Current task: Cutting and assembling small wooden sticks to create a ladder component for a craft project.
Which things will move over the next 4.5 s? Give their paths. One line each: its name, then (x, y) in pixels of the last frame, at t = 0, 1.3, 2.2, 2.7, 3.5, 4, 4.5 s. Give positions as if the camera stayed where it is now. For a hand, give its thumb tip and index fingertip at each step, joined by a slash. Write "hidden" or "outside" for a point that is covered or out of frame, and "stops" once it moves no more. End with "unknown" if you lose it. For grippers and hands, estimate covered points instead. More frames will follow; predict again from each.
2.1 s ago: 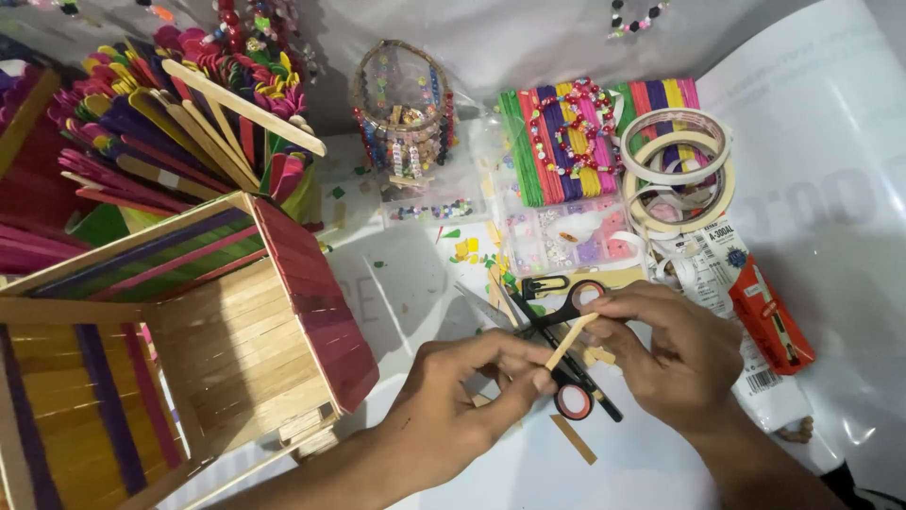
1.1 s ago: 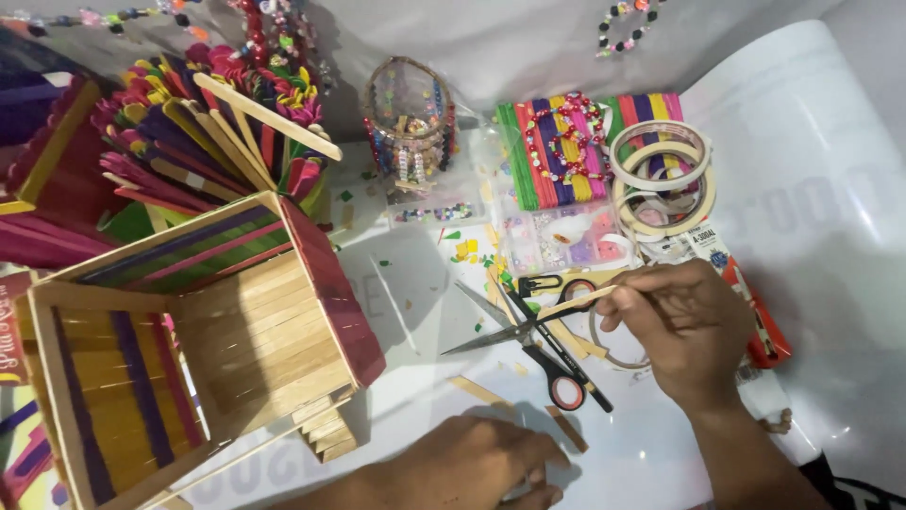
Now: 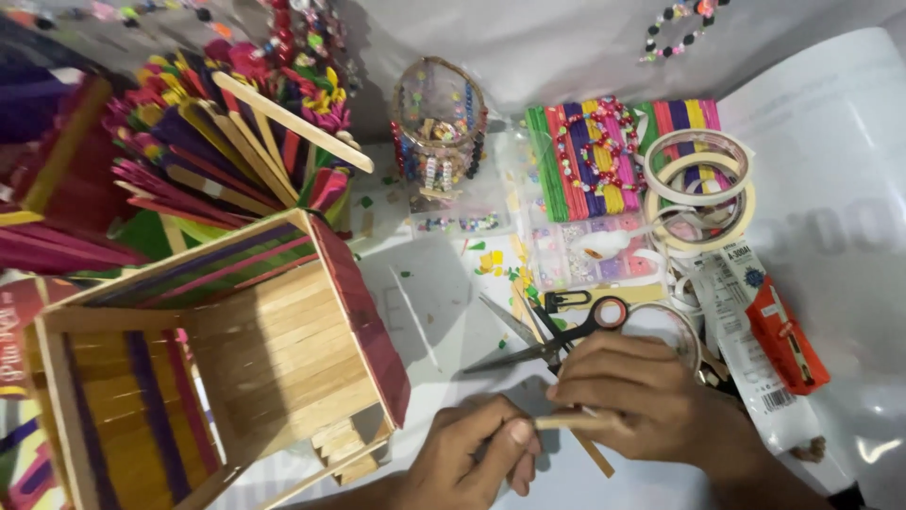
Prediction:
short trimmed wooden stick: (569, 422) (553, 396) (552, 396) (558, 390) hidden hidden hidden
angle-cut wooden stick piece: (509, 416) (509, 416) (509, 416) (509, 416) (509, 416) (518, 438) hidden
left hand: (525, 420)/(532, 449) (508, 396)/(528, 437) (517, 403)/(529, 425) (534, 415)/(534, 438) outside (475, 427)/(479, 441) outside/(578, 486)
right hand: (551, 418)/(555, 392) (567, 395)/(577, 372) (569, 401)/(582, 391) (576, 374)/(581, 365) (617, 338)/(617, 340) (616, 359)/(601, 321) (635, 420)/(611, 378)

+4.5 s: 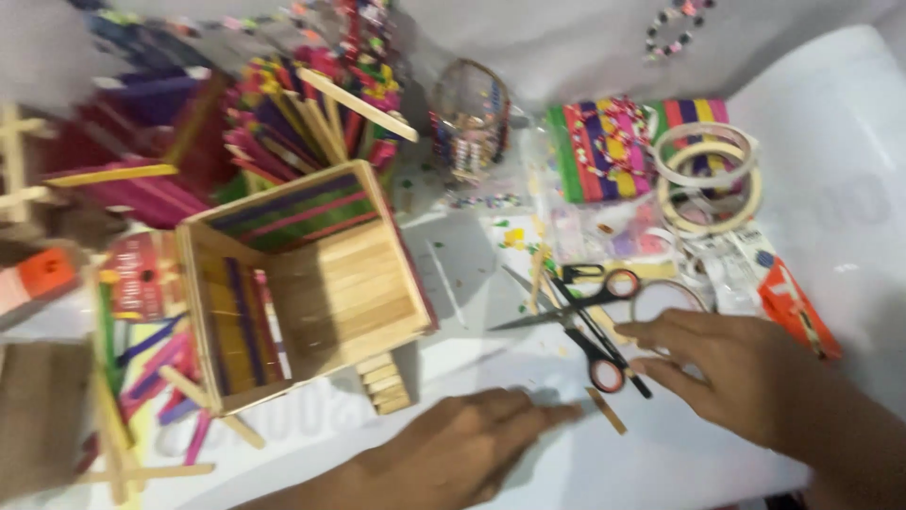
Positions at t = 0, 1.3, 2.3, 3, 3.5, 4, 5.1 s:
plain wooden popsicle stick: hidden hidden (576, 388) (583, 344) (571, 348) (579, 369) (562, 357)
angle-cut wooden stick piece: hidden hidden (564, 405) (572, 346) (563, 347) hidden hidden
right hand: (641, 368)/(620, 332) (195, 463)/(181, 444) (580, 449)/(584, 392) (603, 390)/(587, 359) (588, 392)/(579, 364) (590, 403)/(581, 395) (580, 403)/(562, 419)

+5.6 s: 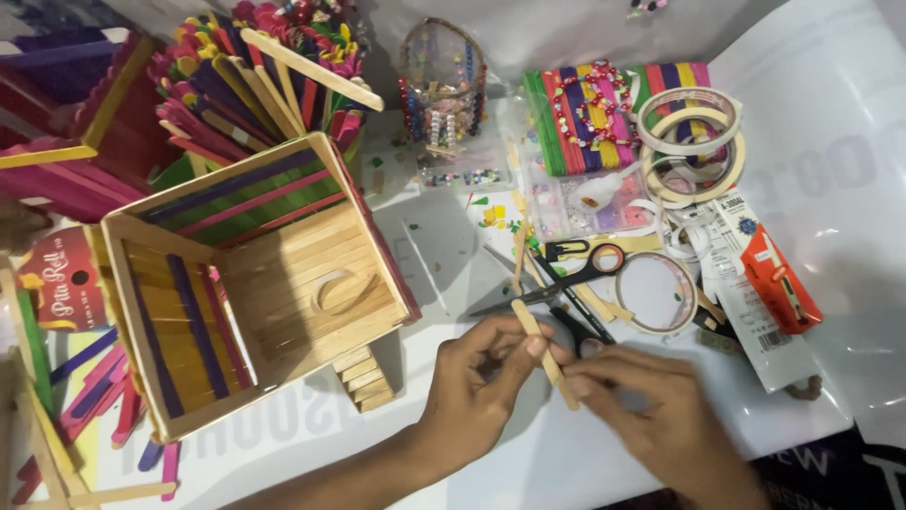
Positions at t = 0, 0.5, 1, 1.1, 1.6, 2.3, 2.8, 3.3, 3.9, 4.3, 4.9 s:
plain wooden popsicle stick: (545, 354) (566, 382) (567, 418) (568, 397) (527, 356) (519, 352) (526, 345) (550, 375) (559, 385) (561, 362) (550, 359)
black and red scissors: (549, 292) (549, 292) (549, 292) (549, 292) (557, 296) (617, 328) (705, 358) (624, 398) (599, 385) (597, 381) (587, 373)
curled strip of tape backing: (340, 290) (337, 295) (559, 367) hidden hidden hidden hidden hidden hidden hidden hidden
left hand: (541, 342)/(552, 338) (576, 374)/(583, 373) (575, 403)/(558, 402) (573, 381)/(583, 388) (525, 344)/(537, 335) (519, 338)/(531, 330) (523, 333)/(536, 316) (559, 368)/(564, 339) (565, 378)/(575, 346) (561, 372)/(570, 338) (562, 371)/(563, 331)
right hand: (572, 384)/(569, 382) (366, 396)/(316, 336) (522, 361)/(517, 357) (650, 313)/(644, 295) (594, 333)/(559, 283) (663, 384)/(624, 319) (725, 425)/(712, 346) (640, 499)/(631, 401) (601, 472)/(596, 406) (604, 467)/(588, 393) (592, 464)/(588, 385)

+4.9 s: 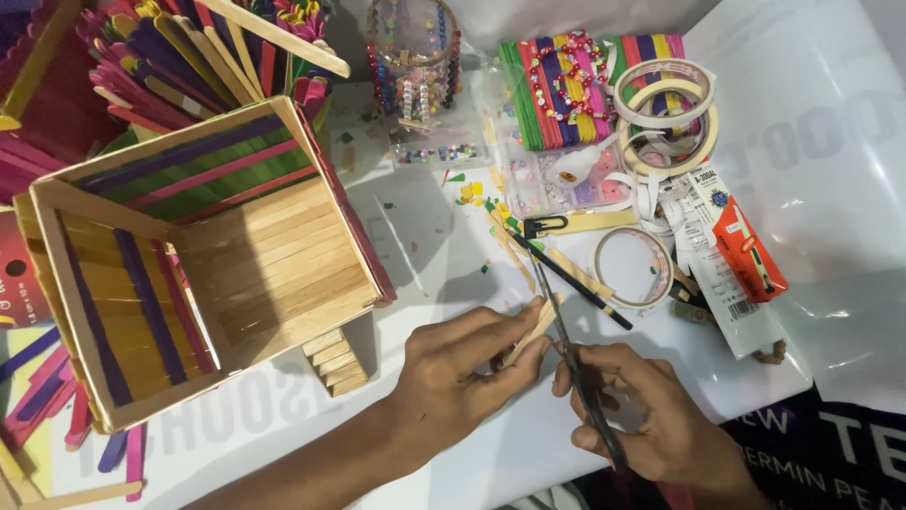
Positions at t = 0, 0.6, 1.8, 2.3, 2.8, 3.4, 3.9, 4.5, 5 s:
plain wooden popsicle stick: (529, 336) (544, 329) (533, 324) (538, 336) (535, 344) (542, 377) (562, 381) (575, 350) (547, 314)
black and red scissors: (566, 348) (576, 350) (562, 341) (561, 350) (555, 353) (639, 363) (683, 365) (669, 344) (586, 366)
left hand: (541, 347)/(542, 306) (544, 346)/(542, 316) (534, 342)/(535, 314) (536, 354)/(542, 331) (535, 360)/(535, 334) (540, 366)/(534, 349) (554, 383)/(523, 378) (546, 369)/(554, 367) (524, 344)/(536, 338)
right hand: (572, 437)/(566, 360) (574, 435)/(572, 358) (567, 429)/(564, 359) (565, 437)/(558, 365) (558, 435)/(556, 367) (590, 416)/(618, 355) (595, 398)/(636, 356) (634, 415)/(640, 336) (578, 461)/(584, 387)

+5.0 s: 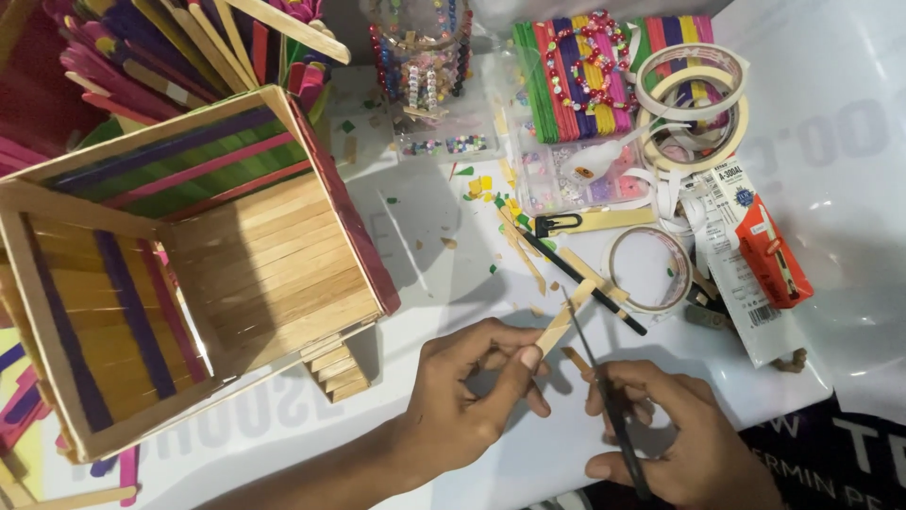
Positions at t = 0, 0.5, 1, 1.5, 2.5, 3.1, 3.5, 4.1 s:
plain wooden popsicle stick: (559, 323) (610, 397) (641, 479) (612, 391) (539, 299) (550, 304) (633, 488) (607, 440)
black and red scissors: (597, 374) (702, 364) (726, 435) (693, 363) (639, 362) (585, 374) (613, 365) (529, 340)
left hand: (534, 355)/(547, 348) (566, 418)/(576, 410) (595, 485)/(600, 479) (578, 416)/(559, 415) (521, 339)/(534, 320) (526, 344)/(536, 316) (564, 443)/(583, 444) (574, 431)/(580, 425)
right hand: (585, 470)/(593, 394) (614, 404)/(652, 374) (715, 430)/(662, 431) (600, 408)/(642, 357) (595, 415)/(623, 376) (560, 446)/(580, 381) (627, 427)/(626, 356) (705, 298)/(710, 274)

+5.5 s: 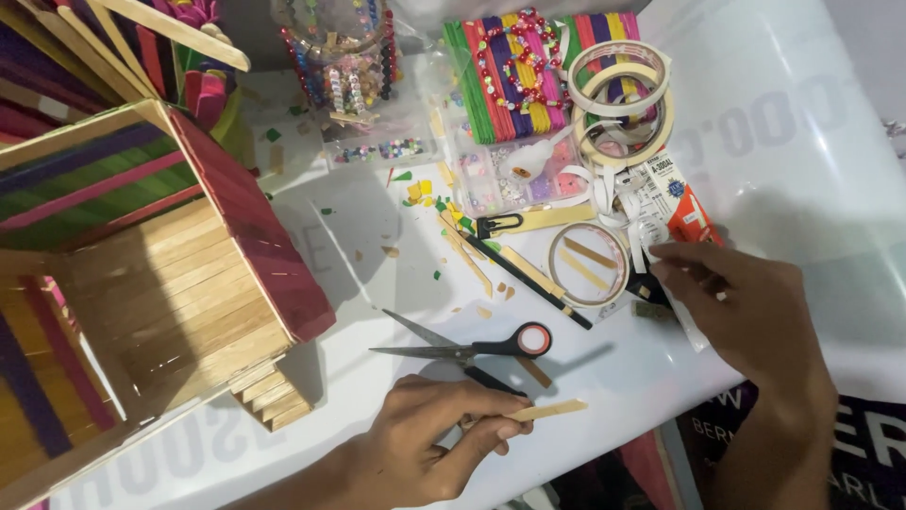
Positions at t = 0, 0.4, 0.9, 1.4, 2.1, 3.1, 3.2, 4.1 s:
short trimmed wooden stick: (583, 271) (583, 271) (583, 271) (584, 271) hidden (563, 314) (580, 302) (546, 335)
plain wooden popsicle stick: (542, 412) (533, 403) (533, 400) (534, 403) (504, 338) (484, 350) (499, 337) (491, 356)
left hand: (511, 422)/(521, 406) (508, 415)/(518, 402) (506, 413)/(519, 402) (509, 416)/(520, 404) (486, 374)/(494, 357) (486, 362)/(478, 336) (486, 364)/(471, 323) (484, 358)/(483, 361)
right hand: (667, 272)/(663, 253) (662, 277)/(648, 252) (640, 272)/(636, 262) (596, 294)/(600, 281) (523, 379)/(517, 320) (532, 331)/(524, 321) (544, 321)/(540, 307) (512, 353)/(508, 348)

